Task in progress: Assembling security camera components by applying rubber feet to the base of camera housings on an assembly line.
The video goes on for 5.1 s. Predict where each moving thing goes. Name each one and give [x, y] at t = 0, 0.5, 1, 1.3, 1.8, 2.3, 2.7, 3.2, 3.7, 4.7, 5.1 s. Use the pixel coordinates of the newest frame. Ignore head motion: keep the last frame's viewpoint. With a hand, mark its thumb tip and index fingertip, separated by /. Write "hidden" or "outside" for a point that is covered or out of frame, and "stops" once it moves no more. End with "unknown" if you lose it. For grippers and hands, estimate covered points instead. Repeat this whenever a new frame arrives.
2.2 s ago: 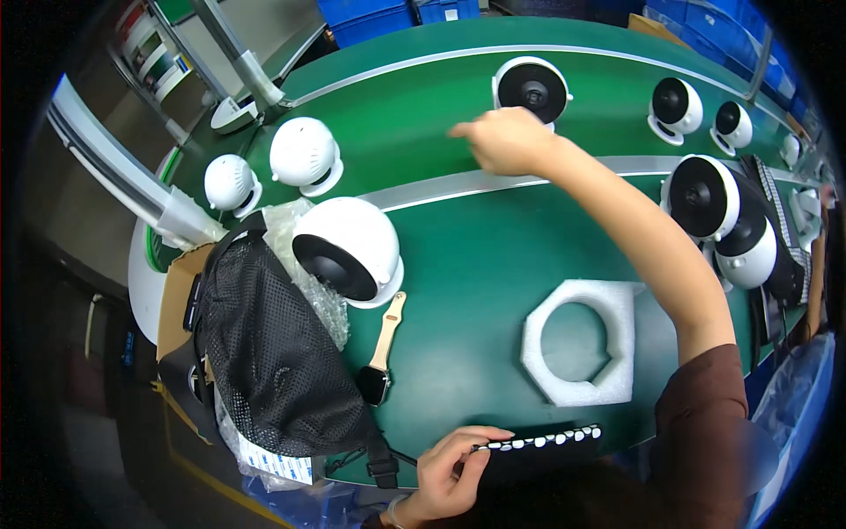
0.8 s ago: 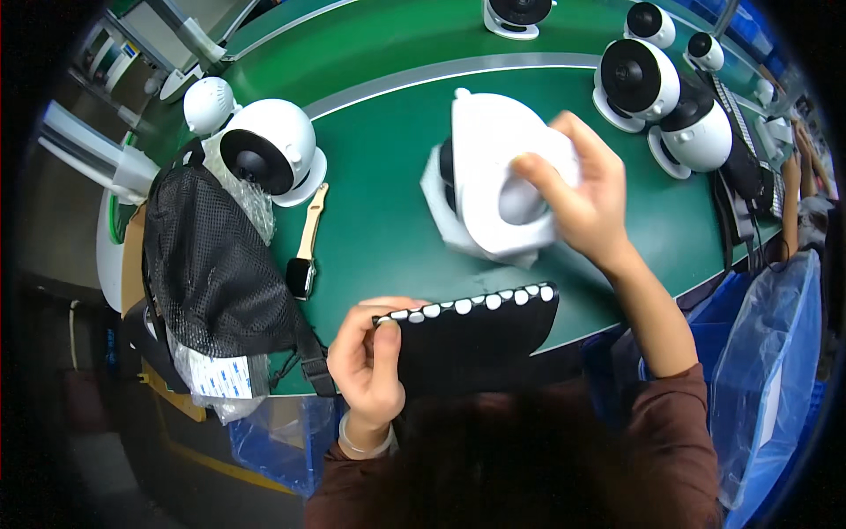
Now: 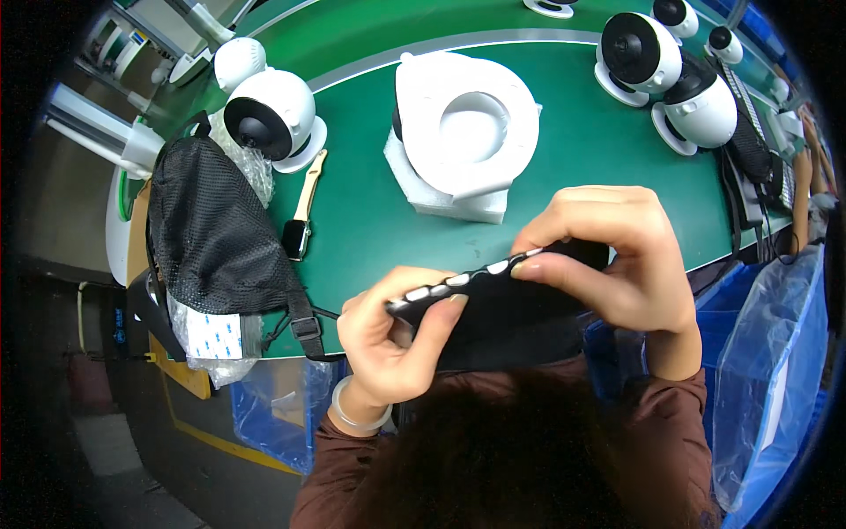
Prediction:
black sheet of rubber feet: [502, 307] [504, 306] [470, 276] [474, 271] [473, 273] [463, 293] [467, 300] [465, 292] [474, 269] stops
black round rubber foot: hidden hidden [454, 176] [447, 181] [445, 184] [430, 188] stops
black round rubber foot: hidden hidden hidden hidden hidden hidden hidden hidden [533, 165] [518, 165] [512, 162]
left hand: [451, 295]/[445, 273] [455, 283]/[460, 267] [450, 234]/[450, 215] [448, 225]/[447, 203] [451, 228]/[448, 203] [427, 292]/[420, 249] [444, 280]/[439, 259] [440, 271]/[434, 260] [428, 254]/[426, 232] [437, 241]/[432, 219] [433, 243]/[426, 218]
right hand: [530, 269]/[533, 253] [520, 273]/[522, 259] [474, 171]/[477, 157] [468, 173]/[472, 161] [467, 172]/[473, 166] [499, 265]/[492, 229] [511, 260]/[508, 246] [501, 252]/[503, 238] [551, 166]/[553, 160] [532, 162]/[535, 158] [532, 154]/[542, 148]

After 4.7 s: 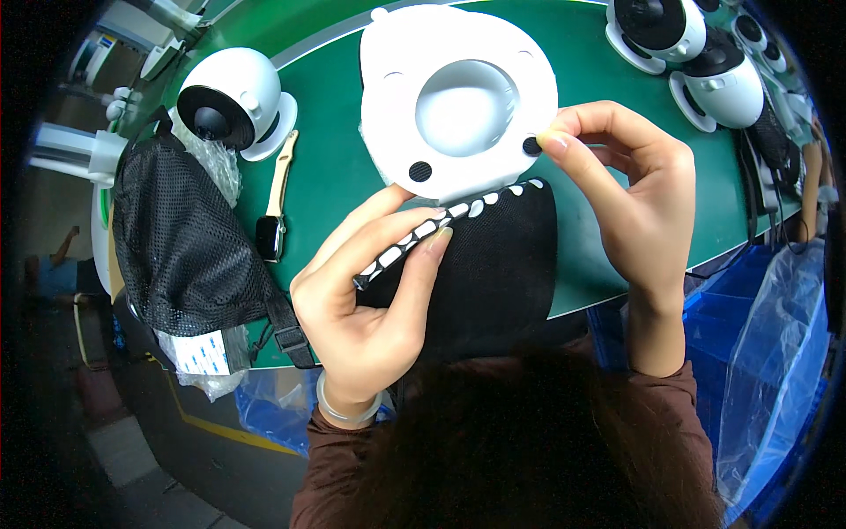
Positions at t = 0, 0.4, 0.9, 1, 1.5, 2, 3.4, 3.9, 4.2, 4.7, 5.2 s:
black sheet of rubber feet: [478, 268] [472, 268] [476, 319] [475, 319] [477, 306] [479, 274] [473, 270] [462, 302] [462, 314] [458, 291] [452, 296]
black round rubber foot: hidden hidden hidden hidden hidden [545, 62] [521, 75] stops
left hand: [430, 240]/[421, 215] [424, 243]/[414, 214] [449, 312]/[445, 270] [440, 299]/[434, 271] [442, 282]/[434, 258] [434, 248]/[425, 213] [434, 250]/[426, 209] [397, 305]/[392, 260] [396, 310]/[393, 270] [418, 260]/[420, 228] [426, 264]/[429, 231]
right hand: [549, 140]/[550, 134] [547, 129]/[559, 121] [517, 277]/[529, 256] [518, 269]/[531, 247] [527, 253]/[531, 237] [556, 61]/[550, 62] [537, 64]/[548, 45] [548, 238]/[549, 202] [534, 262]/[536, 251] [459, 100]/[460, 84] [441, 91]/[448, 88]

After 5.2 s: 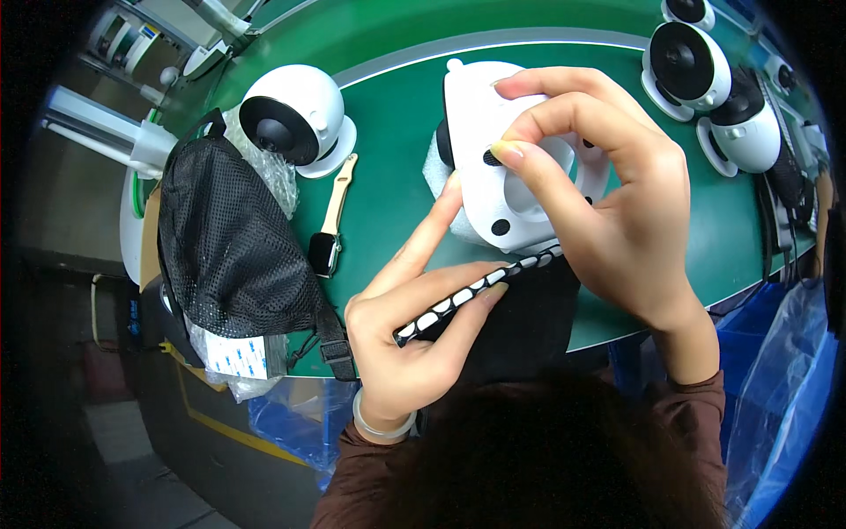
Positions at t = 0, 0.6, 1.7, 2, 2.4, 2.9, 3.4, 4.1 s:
white round camera housing: [513, 152] [513, 142] outside outside stops
white round camera housing: [295, 118] [295, 118] [295, 118] [295, 118] [295, 118] [295, 118] [295, 118] [481, 24]
black sheet of rubber feet: [509, 321] [508, 307] [510, 354] [500, 344] [478, 327] stops
left hand: [487, 291]/[495, 264] [484, 290]/[489, 259] [482, 347]/[484, 324] [454, 338]/[452, 312] [438, 318]/[433, 292] [445, 319]/[442, 294] [457, 334]/[457, 308] [454, 323]/[454, 299]
right hand: [520, 145]/[527, 143] [505, 144]/[507, 107] [457, 16]/[450, 18] [509, 429]/[535, 284] outside/[622, 495] [365, 453]/[412, 404] [397, 148]/[370, 139] [483, 25]/[494, 3]

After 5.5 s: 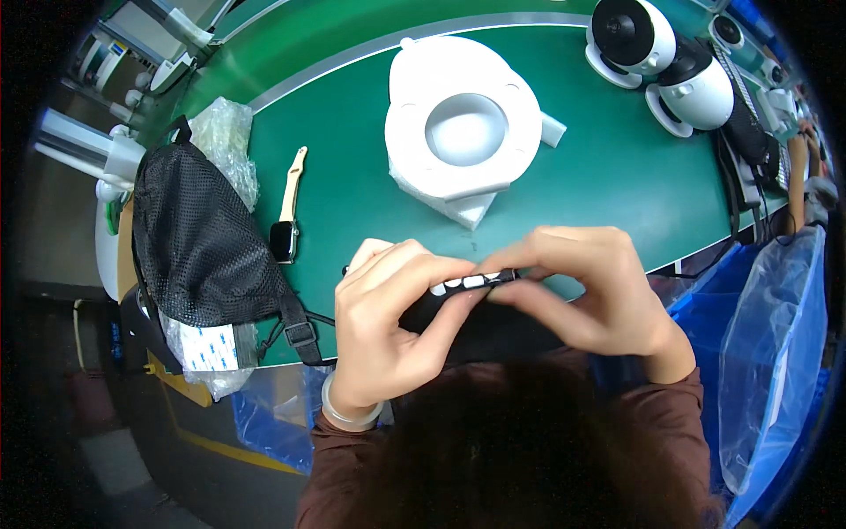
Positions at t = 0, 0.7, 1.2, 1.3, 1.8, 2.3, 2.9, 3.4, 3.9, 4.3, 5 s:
black sheet of rubber feet: [486, 317] [490, 313] [496, 313] [496, 312] [492, 304] [481, 289] [472, 290] [472, 290] [477, 295] [475, 314] [469, 277]
black round rubber foot: hidden hidden hidden hidden hidden [476, 202] [435, 180] stops
left hand: [470, 295]/[465, 271] [458, 296]/[445, 284] [448, 290]/[453, 275] [451, 289]/[455, 270] [437, 284]/[440, 266] [420, 262]/[417, 251] [440, 266]/[437, 261] [440, 268]/[435, 271] [428, 283]/[427, 272] [440, 298]/[436, 274] [418, 262]/[410, 249]
right hand: [507, 291]/[503, 269] [520, 286]/[514, 245] [505, 282]/[504, 251] [502, 285]/[499, 258] [499, 264]/[498, 254] [506, 222]/[496, 203] [471, 169]/[470, 159] [469, 170]/[469, 162] [485, 167]/[479, 132] [507, 283]/[499, 266] [541, 239]/[537, 227]

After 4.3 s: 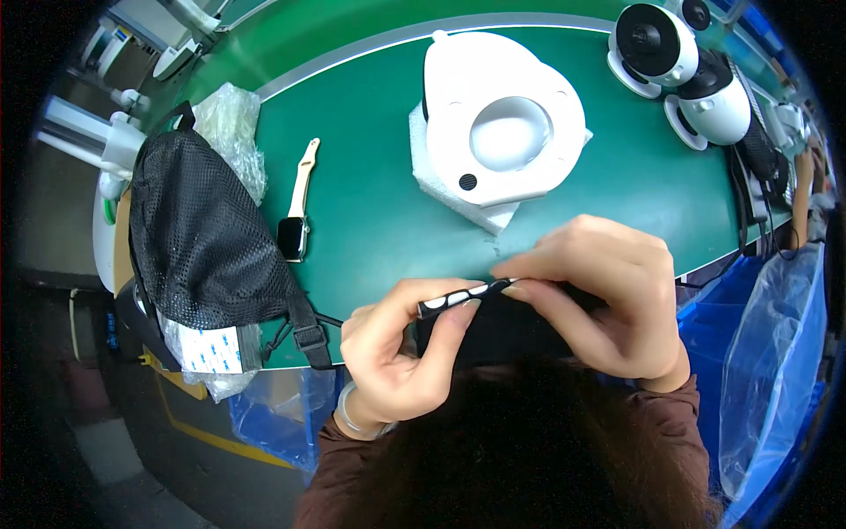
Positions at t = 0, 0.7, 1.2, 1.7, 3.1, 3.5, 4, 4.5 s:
black sheet of rubber feet: [505, 324] [495, 285] [515, 284] [515, 283] [484, 288] [509, 278] [508, 278] [494, 302]
black round rubber foot: hidden hidden hidden hidden [513, 285] [562, 102] [559, 102] [555, 103]
left hand: [467, 306]/[466, 282] [443, 267]/[436, 253] [472, 253]/[464, 232] [471, 252]/[465, 231] [444, 262]/[442, 245] [461, 250]/[464, 225] [460, 250]/[464, 224] [433, 283]/[436, 261]
right hand: [538, 293]/[532, 276] [576, 250]/[576, 239] [576, 170]/[577, 163] [570, 163]/[575, 159] [551, 263]/[557, 254] [579, 99]/[578, 94] [569, 99]/[577, 91] [538, 271]/[538, 235]

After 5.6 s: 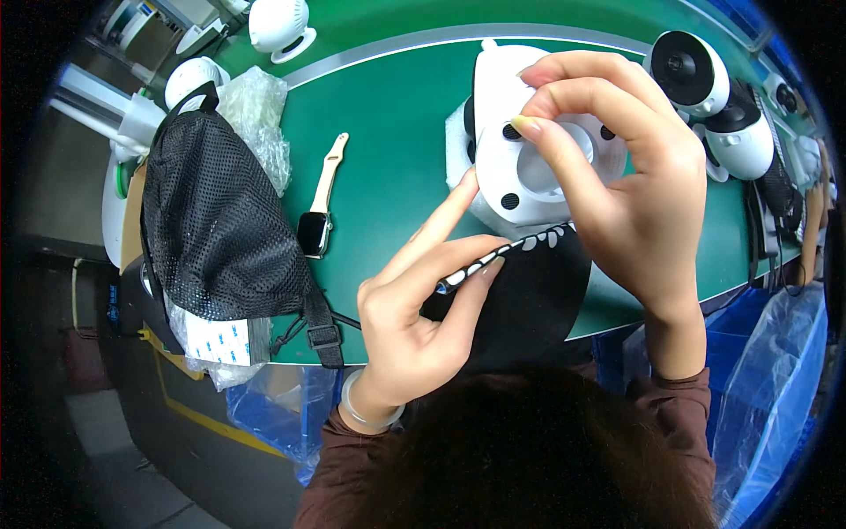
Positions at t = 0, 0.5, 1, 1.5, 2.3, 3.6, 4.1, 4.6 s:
white round camera housing: [542, 132] [542, 132] [524, 126] outside outside stops
black sheet of rubber feet: [522, 298] [524, 302] [508, 293] [491, 316] [488, 322] [485, 312] [541, 348] [528, 337]
left hand: [483, 265]/[496, 244] [486, 268]/[499, 246] [469, 268]/[478, 244] [442, 326]/[451, 301] [459, 335]/[467, 310] [421, 297]/[421, 280] [504, 312]/[512, 296] [488, 297]/[486, 285]
right hand: [534, 129]/[537, 118] [530, 128]/[542, 111] [518, 142]/[495, 117] outside [387, 62]/[366, 60] [596, 173]/[615, 111] [588, 315]/[598, 297] [584, 298]/[588, 291]

